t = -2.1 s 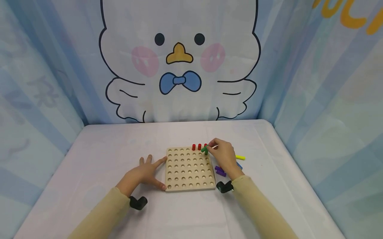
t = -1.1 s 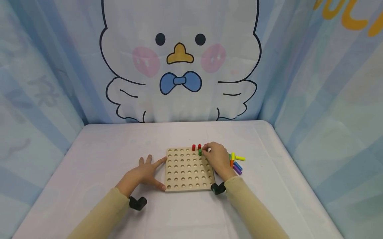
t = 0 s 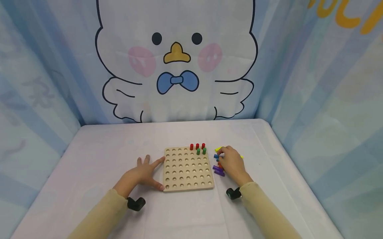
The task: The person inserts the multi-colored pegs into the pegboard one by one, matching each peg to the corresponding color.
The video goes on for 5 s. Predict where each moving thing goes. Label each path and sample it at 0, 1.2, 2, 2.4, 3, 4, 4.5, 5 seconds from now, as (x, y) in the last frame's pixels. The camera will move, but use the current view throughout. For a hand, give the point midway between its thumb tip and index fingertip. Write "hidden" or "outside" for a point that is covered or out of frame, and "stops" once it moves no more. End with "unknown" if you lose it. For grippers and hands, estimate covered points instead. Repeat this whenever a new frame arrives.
green peg: hidden (224, 155) (214, 150) (207, 148) (196, 149) (192, 153) stops
right hand: (220, 156) (226, 154) (217, 149) (211, 145) (201, 145) (195, 148) stops

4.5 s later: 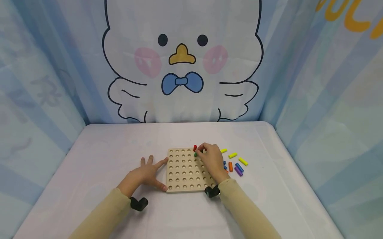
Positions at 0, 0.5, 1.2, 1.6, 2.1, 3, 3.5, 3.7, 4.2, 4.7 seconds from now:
yellow peg: (243, 161) (243, 161) (243, 161) (243, 161) (243, 161) (243, 160) (233, 157) (228, 156) (215, 156) (210, 158)
right hand: (198, 150) (199, 149) (218, 151) (241, 157) (246, 163) (244, 155) (236, 152) (231, 151) (219, 151) (215, 153)

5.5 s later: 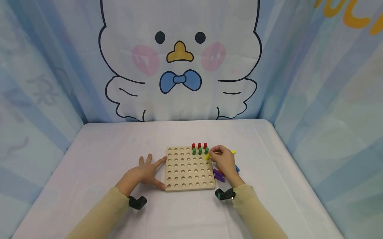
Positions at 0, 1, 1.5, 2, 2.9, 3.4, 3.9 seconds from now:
yellow peg: (234, 152) (234, 152) (234, 152) (231, 156) (233, 155) (229, 154) (215, 151)
right hand: (211, 151) (222, 147) (234, 148) (234, 156) (236, 151) (231, 147) (218, 146)

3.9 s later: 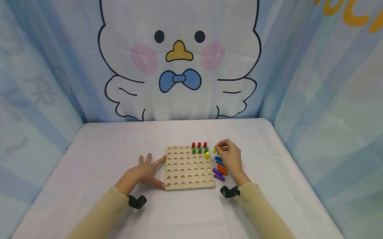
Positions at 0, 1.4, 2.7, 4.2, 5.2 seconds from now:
yellow peg: (214, 150) (202, 156) stops
yellow peg: (221, 148) (221, 148) hidden (223, 153) (213, 148)
right hand: (217, 145) (205, 151) (217, 146) (223, 152) (213, 147)

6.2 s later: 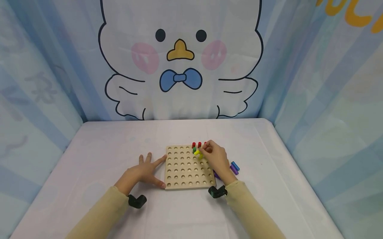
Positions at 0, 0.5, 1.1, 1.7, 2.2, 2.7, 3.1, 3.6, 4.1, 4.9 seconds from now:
right hand: (202, 148) (199, 150) (198, 152) (197, 153) (200, 152) (212, 153) (221, 160) (221, 176) (220, 179) (221, 171)

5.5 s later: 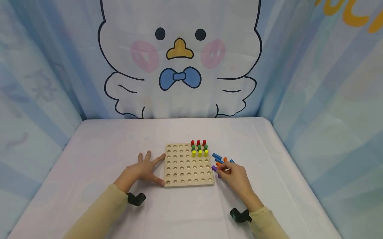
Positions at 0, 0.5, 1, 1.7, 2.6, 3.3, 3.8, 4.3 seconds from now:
purple peg: (219, 175) (219, 172) (211, 163) (208, 161) stops
right hand: (219, 171) (218, 167) (212, 158) (209, 156) (209, 157) (209, 157) (209, 157) (215, 160)

